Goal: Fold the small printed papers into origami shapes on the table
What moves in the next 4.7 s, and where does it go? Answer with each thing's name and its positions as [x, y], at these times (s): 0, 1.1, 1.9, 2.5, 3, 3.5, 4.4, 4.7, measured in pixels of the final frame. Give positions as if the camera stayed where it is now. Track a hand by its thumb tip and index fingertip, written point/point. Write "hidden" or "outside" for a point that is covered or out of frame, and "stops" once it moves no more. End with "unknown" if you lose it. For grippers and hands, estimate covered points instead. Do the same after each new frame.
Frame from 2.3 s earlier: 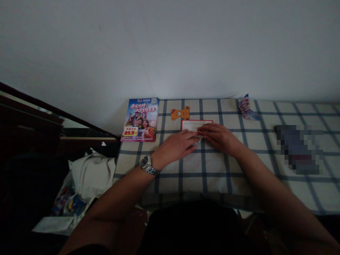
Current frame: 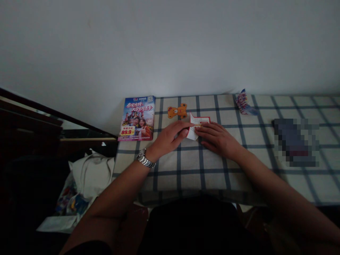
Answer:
left hand: [188, 132]/[194, 126] [193, 141]/[194, 136] [193, 140]/[194, 138] [194, 144]/[195, 140] [188, 134]/[197, 123] [186, 143]/[195, 141] [190, 147]/[199, 141] [190, 147]/[199, 141]
right hand: [203, 142]/[194, 133] [203, 144]/[196, 134] [203, 144]/[200, 138] [205, 143]/[199, 138] [205, 143]/[197, 132] [204, 143]/[197, 135] [204, 142]/[196, 134] [202, 143]/[195, 132]

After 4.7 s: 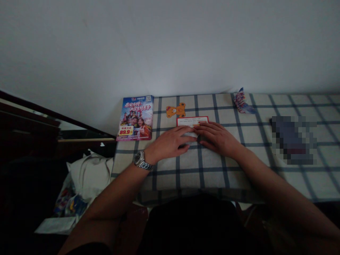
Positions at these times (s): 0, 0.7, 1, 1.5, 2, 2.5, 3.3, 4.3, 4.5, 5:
left hand: [189, 146]/[197, 140] [187, 145]/[194, 141] [187, 147]/[197, 142] [185, 141]/[191, 132] [184, 141]/[187, 136] [183, 140]/[188, 135] [184, 141]/[191, 139] [185, 143]/[196, 139] stops
right hand: [201, 142]/[194, 132] [201, 141]/[193, 132] [201, 141]/[193, 132] [201, 142]/[193, 132] [203, 143]/[197, 134] [208, 137]/[204, 132] [207, 134]/[204, 132] [198, 128]/[198, 124] [197, 128]/[198, 125] [201, 139]/[196, 130]

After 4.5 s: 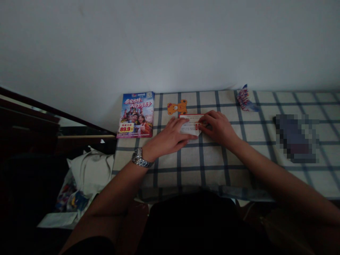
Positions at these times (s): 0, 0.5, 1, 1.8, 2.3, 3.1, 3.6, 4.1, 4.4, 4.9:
left hand: [188, 142]/[197, 138] [187, 143]/[197, 137] [189, 144]/[197, 139] [192, 145]/[199, 137] stops
right hand: [199, 126]/[200, 123] [203, 137]/[197, 128] [204, 137]/[196, 128] [204, 136]/[196, 128] [204, 136]/[196, 128] [205, 132]/[204, 131] [202, 133]/[202, 134] [206, 128]/[206, 129] [210, 120]/[212, 122] [207, 126]/[207, 126]

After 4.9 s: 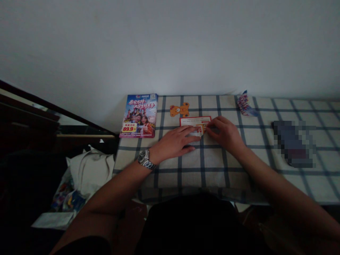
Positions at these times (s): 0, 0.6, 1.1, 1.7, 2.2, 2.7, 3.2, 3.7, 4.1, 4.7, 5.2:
left hand: [194, 148]/[200, 139] [193, 144]/[199, 135] [193, 143]/[201, 134] [193, 143]/[200, 137] [192, 143]/[200, 138] [193, 145]/[199, 141] [192, 146]/[200, 140] [191, 147]/[198, 141] [191, 146]/[196, 142] [190, 145]/[196, 140] [189, 142]/[196, 140]
right hand: [208, 128]/[208, 129] [204, 145]/[198, 141] [206, 147]/[198, 141] [208, 141]/[201, 136] [216, 131]/[208, 124] [216, 129]/[209, 124] [203, 134]/[197, 131] [203, 137]/[196, 131] [203, 138]/[196, 131] [204, 138]/[198, 132] [203, 141]/[197, 138]

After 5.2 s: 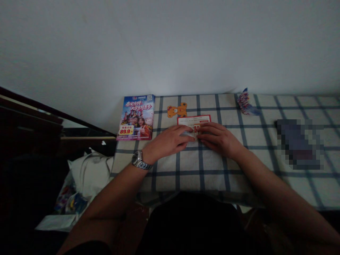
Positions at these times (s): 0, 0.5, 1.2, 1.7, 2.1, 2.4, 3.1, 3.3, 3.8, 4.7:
left hand: [187, 144]/[195, 141] [187, 143]/[195, 140] [184, 140]/[193, 137] [186, 140]/[192, 137] [190, 136]/[194, 130] [190, 133]/[194, 127] [190, 131]/[194, 124] [190, 131]/[192, 126] [192, 140]/[195, 133] [194, 143]/[200, 134]
right hand: [202, 142]/[196, 139] [201, 144]/[196, 141] [202, 141]/[196, 138] [202, 141]/[197, 138] [201, 145]/[194, 142] [199, 147]/[193, 143] [199, 146]/[192, 142] [199, 146]/[192, 141] [202, 142]/[195, 139] [204, 136]/[196, 128]

